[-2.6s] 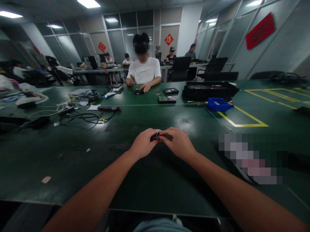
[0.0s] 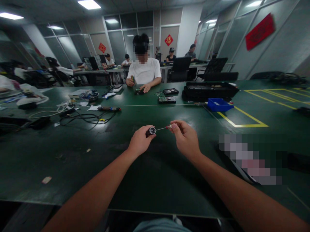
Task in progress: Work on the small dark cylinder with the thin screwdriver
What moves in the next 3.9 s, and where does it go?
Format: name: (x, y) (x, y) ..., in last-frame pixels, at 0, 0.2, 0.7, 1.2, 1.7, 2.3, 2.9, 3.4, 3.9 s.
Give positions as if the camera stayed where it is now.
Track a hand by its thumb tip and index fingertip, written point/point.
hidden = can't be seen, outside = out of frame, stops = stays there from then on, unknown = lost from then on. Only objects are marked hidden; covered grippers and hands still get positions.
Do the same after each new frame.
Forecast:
left hand: (154, 135)/(155, 128) (154, 136)/(155, 128) (155, 136)/(156, 129) (155, 137)/(156, 130) (155, 137)/(156, 130) (155, 137)/(157, 130) stops
right hand: (173, 124)/(170, 123) (172, 124)/(170, 123) (173, 122)/(170, 123) (167, 128)/(174, 135) (168, 128)/(165, 130) (170, 125)/(169, 126) (175, 121)/(173, 124) (172, 125)/(170, 128) (173, 122)/(171, 125)

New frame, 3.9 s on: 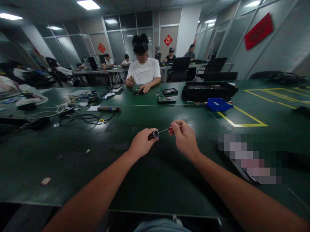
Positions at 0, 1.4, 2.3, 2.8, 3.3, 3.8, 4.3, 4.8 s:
thin screwdriver: (170, 128) (170, 128) (168, 127) (174, 127) (173, 129) (171, 132) (169, 135) (168, 132)
right hand: (173, 122)/(171, 125) (174, 122)/(171, 124) (172, 123)/(170, 124) (179, 120)/(176, 124) (170, 129)/(167, 129) (163, 140)/(163, 141) (161, 134)/(159, 134) (160, 134)/(161, 130)

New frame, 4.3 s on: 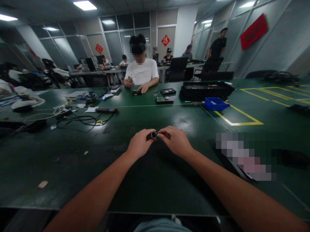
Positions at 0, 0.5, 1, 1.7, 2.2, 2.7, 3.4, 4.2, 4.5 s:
thin screwdriver: (167, 135) (166, 132) (164, 136) (164, 137) (165, 134) (168, 129) (166, 127) (166, 131) (167, 128)
left hand: (155, 139)/(156, 131) (157, 140)/(160, 132) (156, 140)/(161, 133) (154, 141)/(160, 134) (158, 141)/(162, 134) (154, 138)/(156, 131) stops
right hand: (159, 134)/(157, 135) (158, 134)/(159, 130) (158, 138)/(157, 137) (160, 138)/(159, 140) (159, 137)/(162, 135) (164, 128)/(161, 128) (170, 124)/(168, 122) (167, 128)/(165, 130) (171, 123)/(168, 125)

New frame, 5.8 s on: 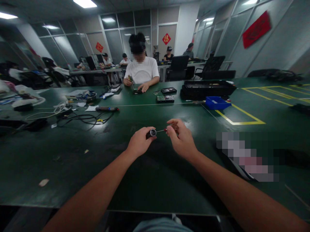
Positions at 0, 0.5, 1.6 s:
right hand: (168, 126)/(166, 125) (174, 120)/(171, 123) (165, 129)/(164, 128)

